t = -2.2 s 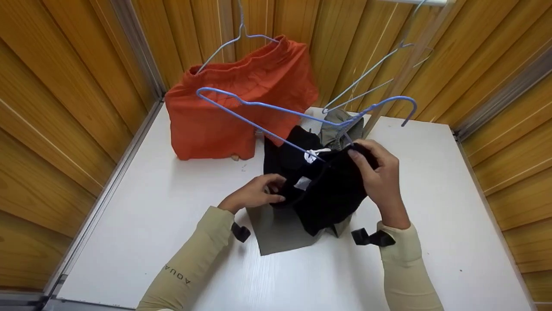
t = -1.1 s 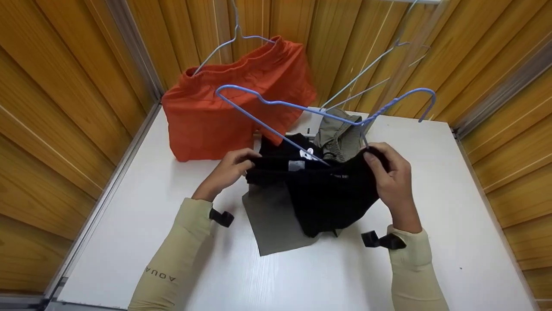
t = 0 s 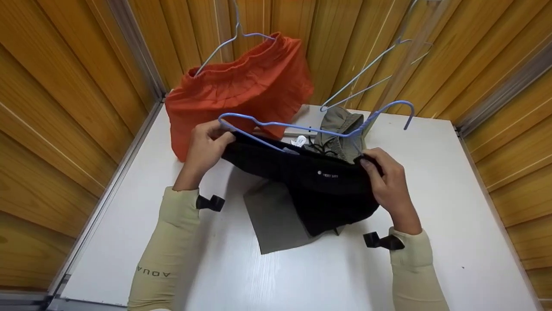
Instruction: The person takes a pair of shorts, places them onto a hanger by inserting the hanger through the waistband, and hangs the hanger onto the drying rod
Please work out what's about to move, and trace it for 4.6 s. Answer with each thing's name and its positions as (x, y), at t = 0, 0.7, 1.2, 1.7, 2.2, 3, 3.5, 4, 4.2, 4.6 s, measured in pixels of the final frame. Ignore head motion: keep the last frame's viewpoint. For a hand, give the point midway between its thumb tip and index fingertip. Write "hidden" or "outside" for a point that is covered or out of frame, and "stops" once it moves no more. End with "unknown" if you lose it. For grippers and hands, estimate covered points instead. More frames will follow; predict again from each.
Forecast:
black shorts: (312, 181) (314, 183) (312, 183) (310, 185) (305, 188) (306, 192) (308, 192) (309, 195) (309, 195) (305, 190)
blue wire hanger: (348, 136) (351, 132) (350, 135) (349, 149) (337, 161) (327, 160) (326, 159) (329, 159) (329, 158) (314, 148)
left hand: (239, 137) (245, 121) (243, 126) (243, 148) (241, 153) (263, 162) (282, 165) (280, 172) (280, 171) (267, 166)
right hand: (365, 160) (369, 160) (365, 157) (360, 159) (346, 168) (337, 168) (336, 165) (338, 164) (337, 163) (346, 160)

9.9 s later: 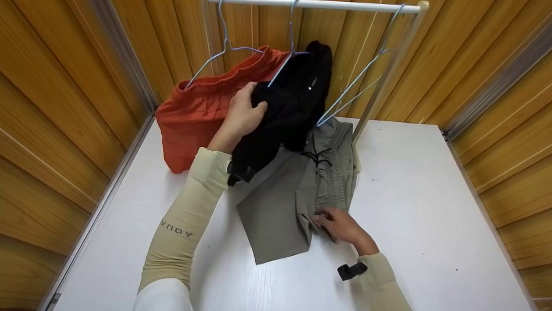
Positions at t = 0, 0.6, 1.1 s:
left hand: (271, 96) (268, 103) (268, 109)
right hand: (320, 217) (345, 195) (344, 197)

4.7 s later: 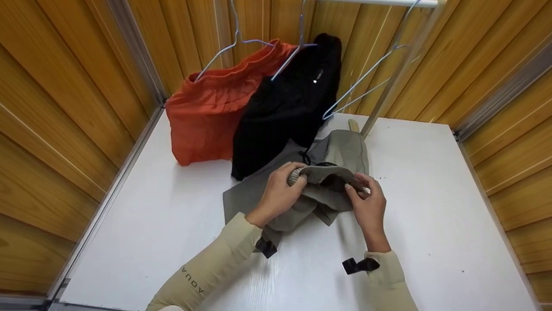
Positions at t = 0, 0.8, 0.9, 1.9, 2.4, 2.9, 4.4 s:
gray-green shorts: (312, 186) (307, 188) (306, 188) (311, 190) (309, 195) (304, 203) (304, 204)
left hand: (313, 175) (297, 155) (294, 152) (284, 159) (284, 172) (285, 174) (325, 118)
right hand: (357, 182) (359, 188) (365, 186) (397, 179) (383, 177) (369, 175) (363, 176)

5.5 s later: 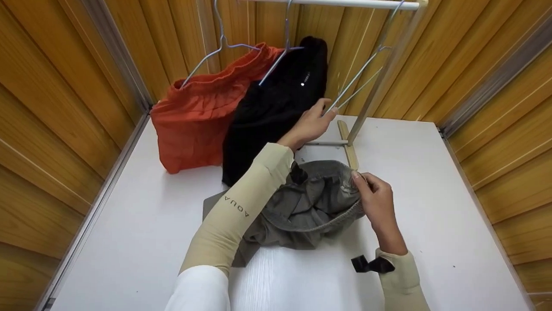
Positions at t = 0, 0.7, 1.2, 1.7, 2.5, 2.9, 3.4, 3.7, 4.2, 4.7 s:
blue wire hanger: (379, 49) (383, 45) (374, 40) (361, 49) (340, 74) (322, 83) (310, 109) (305, 122) (297, 144) (276, 150)
left hand: (340, 107) (347, 105) (338, 107) (323, 117) (294, 141) (276, 151) (255, 172) (246, 181) (231, 196) (211, 205)
right hand: (357, 178) (358, 179) (364, 176) (369, 175) (369, 174) (371, 173) (371, 171) stops

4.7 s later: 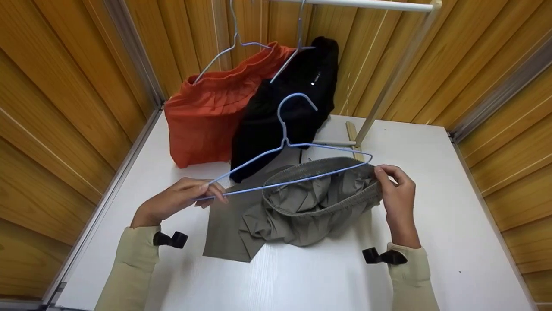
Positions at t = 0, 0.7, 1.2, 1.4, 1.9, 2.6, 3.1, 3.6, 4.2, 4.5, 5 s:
blue wire hanger: (285, 145) (298, 163) (297, 161) (297, 164) (308, 170) (326, 176) (330, 176) (338, 172) (341, 170) (345, 170) (353, 169)
left hand: (219, 198) (225, 202) (223, 200) (224, 200) (233, 200) (251, 199) (258, 194) (262, 193) (267, 190) (270, 193) (271, 199)
right hand: (382, 169) (374, 170) (371, 178) (369, 182) (362, 188) (355, 187) (354, 185) (360, 183) (363, 182) (366, 183) (370, 182)

